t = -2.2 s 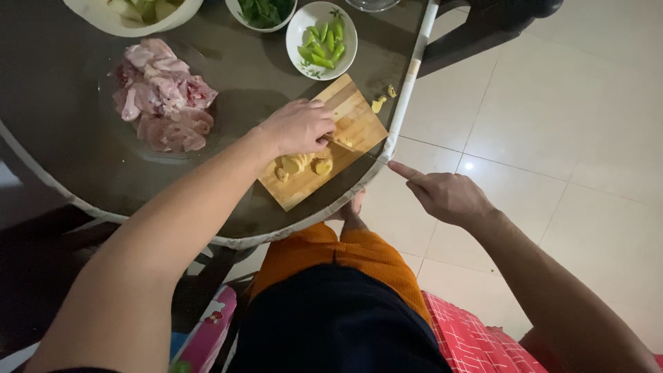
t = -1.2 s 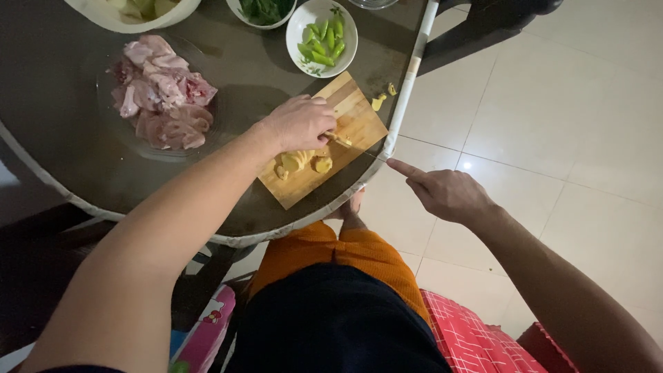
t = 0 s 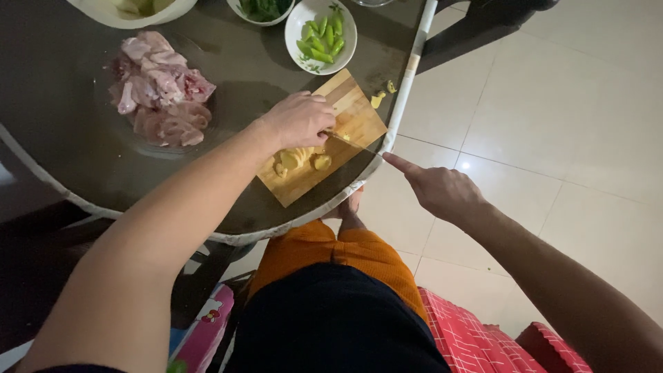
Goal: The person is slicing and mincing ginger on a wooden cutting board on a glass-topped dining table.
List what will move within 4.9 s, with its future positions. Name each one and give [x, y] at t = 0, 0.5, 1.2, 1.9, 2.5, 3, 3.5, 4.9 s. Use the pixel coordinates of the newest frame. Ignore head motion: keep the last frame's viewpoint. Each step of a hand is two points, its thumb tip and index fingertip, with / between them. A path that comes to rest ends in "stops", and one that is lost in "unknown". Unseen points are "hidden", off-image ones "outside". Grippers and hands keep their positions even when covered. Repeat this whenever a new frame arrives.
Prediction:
kitchen knife with black handle: [375, 152] [373, 151] [369, 155] [376, 160] [418, 104] [358, 70] [364, 62] [383, 147]
peeled ginger chunk: [337, 135] [335, 134] [332, 135] [332, 130] [330, 129] [327, 131] [321, 131] [353, 118]
left hand: [321, 139]/[319, 131] [322, 141]/[321, 132] [321, 144]/[327, 131] [323, 139]/[325, 130] [328, 133]/[326, 125] [326, 136]/[326, 128] [323, 135]/[315, 127] [350, 133]/[345, 116]
right hand: [407, 176]/[390, 154] [407, 175]/[389, 149] [398, 178]/[382, 153] [402, 186]/[389, 158] [404, 148]/[422, 151] [383, 110]/[385, 95] [384, 109]/[391, 99] [400, 189]/[399, 153]

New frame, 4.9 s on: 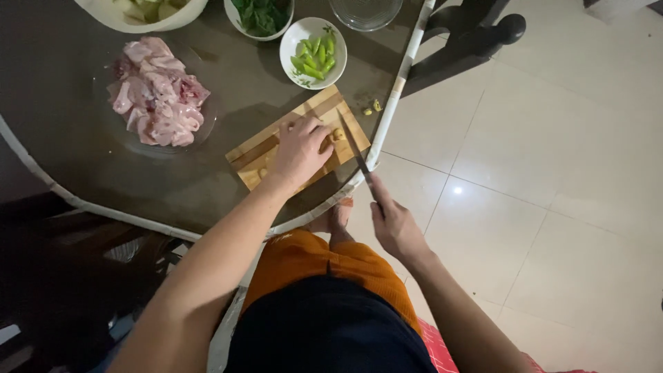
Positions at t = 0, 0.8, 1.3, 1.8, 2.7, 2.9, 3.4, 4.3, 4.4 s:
kitchen knife with black handle: [362, 163] [354, 160] [349, 159] [357, 165] [344, 169] [346, 167] [349, 167] [342, 165] [342, 163]
left hand: [332, 148]/[329, 131] [333, 141]/[329, 130] [333, 141]/[329, 136] [334, 136]/[326, 131] [324, 148]/[319, 132] [324, 148]/[317, 135] [323, 145]/[317, 137] stops
right hand: [375, 204]/[376, 170] [364, 204]/[363, 169] [360, 199]/[361, 162] [369, 199]/[370, 166] [357, 205]/[356, 172] [360, 205]/[360, 173] [358, 196]/[359, 164] [356, 200]/[353, 165] [356, 199]/[353, 165]

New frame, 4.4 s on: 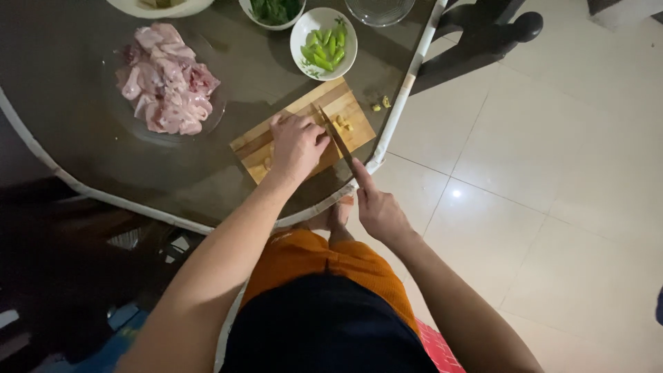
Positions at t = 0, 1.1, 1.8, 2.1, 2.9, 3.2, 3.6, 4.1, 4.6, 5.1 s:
kitchen knife with black handle: [347, 155] [348, 165] [354, 165] [359, 163] [342, 155] [340, 153] [344, 157] [338, 154] [332, 155] [338, 162]
left hand: [327, 138]/[321, 133] [307, 142]/[294, 124] [307, 135]/[303, 126] [314, 135]/[317, 120] [319, 140]/[308, 124] [318, 137]/[308, 124] [318, 134]/[307, 130] [315, 138]/[308, 133] [314, 137]/[309, 136] [315, 132]/[310, 132]
right hand: [360, 191]/[358, 158] [362, 203]/[362, 168] [364, 203]/[368, 170] [365, 203]/[372, 169] [355, 193]/[354, 160] [358, 188]/[353, 156] [355, 183]/[352, 151] [350, 190]/[349, 157] stops

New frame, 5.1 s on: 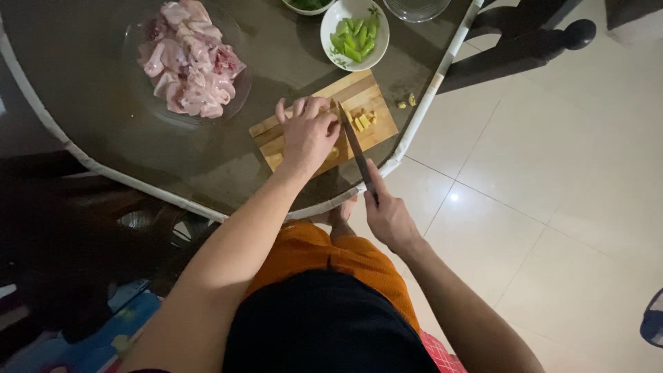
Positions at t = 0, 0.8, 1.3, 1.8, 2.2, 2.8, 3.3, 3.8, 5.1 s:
kitchen knife with black handle: [360, 160] [360, 156] [356, 148] [351, 144] [352, 138] [355, 147] [351, 146] [348, 142] [394, 161]
left hand: [338, 126]/[332, 125] [320, 117]/[320, 111] [333, 104]/[330, 109] [327, 106]/[326, 111] [328, 109]/[325, 111] [331, 106]/[328, 109] [329, 109]/[326, 108] [328, 109]/[324, 108] [334, 120]/[333, 100]
right hand: [368, 194]/[373, 158] [367, 192]/[372, 156] [361, 186]/[368, 151] [360, 181]/[364, 147] [364, 173]/[364, 139] [361, 177]/[367, 145] [358, 179]/[364, 144] [356, 179]/[360, 144] [405, 186]/[409, 166]

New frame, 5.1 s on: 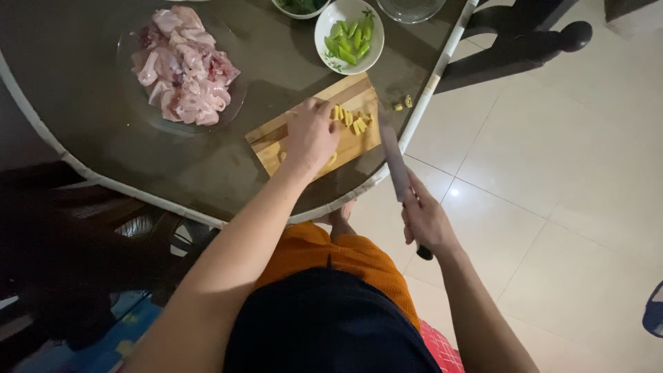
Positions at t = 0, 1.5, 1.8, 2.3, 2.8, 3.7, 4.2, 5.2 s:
kitchen knife with black handle: [396, 166] [418, 94] [443, 4] [446, 19] [425, 150] [438, 149] [436, 158] [406, 164]
peeled ginger chunk: [353, 120] [402, 45] outside outside stops
round ginger slice: [330, 159] [330, 159] [330, 159] [330, 159] [330, 159] [330, 159] [330, 159] [360, 122]
left hand: [335, 125]/[334, 105] [401, 46]/[407, 16] [395, 2]/outside [397, 11]/outside [373, 127]/[383, 106] [437, 10]/[440, 6] [383, 97]/[380, 86] [369, 136]/[372, 104]
right hand: [407, 191]/[410, 170] [427, 108]/[428, 89] [441, 39]/[455, 1] [451, 49]/[456, 21] [434, 176]/[435, 161] [448, 172]/[446, 158] [443, 186]/[440, 172] [405, 206]/[412, 184]

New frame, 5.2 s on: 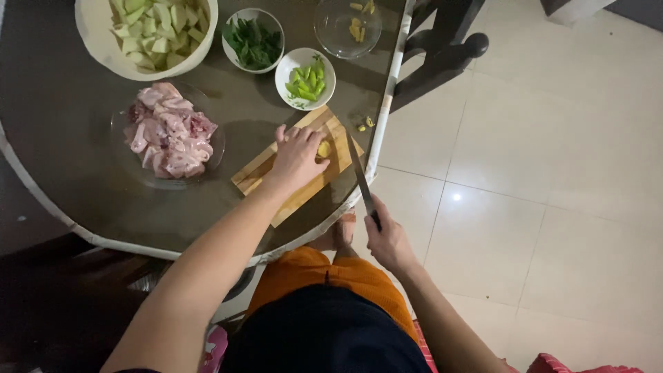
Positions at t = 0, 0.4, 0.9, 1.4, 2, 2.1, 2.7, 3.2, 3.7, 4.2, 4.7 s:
kitchen knife with black handle: [363, 182] [345, 175] [342, 174] [339, 171] [337, 169] [337, 170] [333, 166] [330, 158] [339, 176] [335, 173] [331, 168]
left hand: [326, 163]/[322, 134] [323, 157]/[325, 144] [321, 160]/[320, 147] [320, 160]/[319, 148] [319, 157]/[318, 144] [318, 158]/[316, 146] [317, 157]/[316, 149] [319, 158]/[316, 151] [319, 158]/[315, 149] stops
right hand: [368, 221]/[373, 199] [348, 213]/[353, 182] [352, 212]/[351, 181] [349, 207]/[349, 176] [349, 204]/[349, 174] [348, 207]/[350, 177] [344, 203]/[343, 172] [342, 197]/[342, 167] [349, 209]/[349, 180] [346, 209]/[346, 178] [342, 203]/[340, 171]

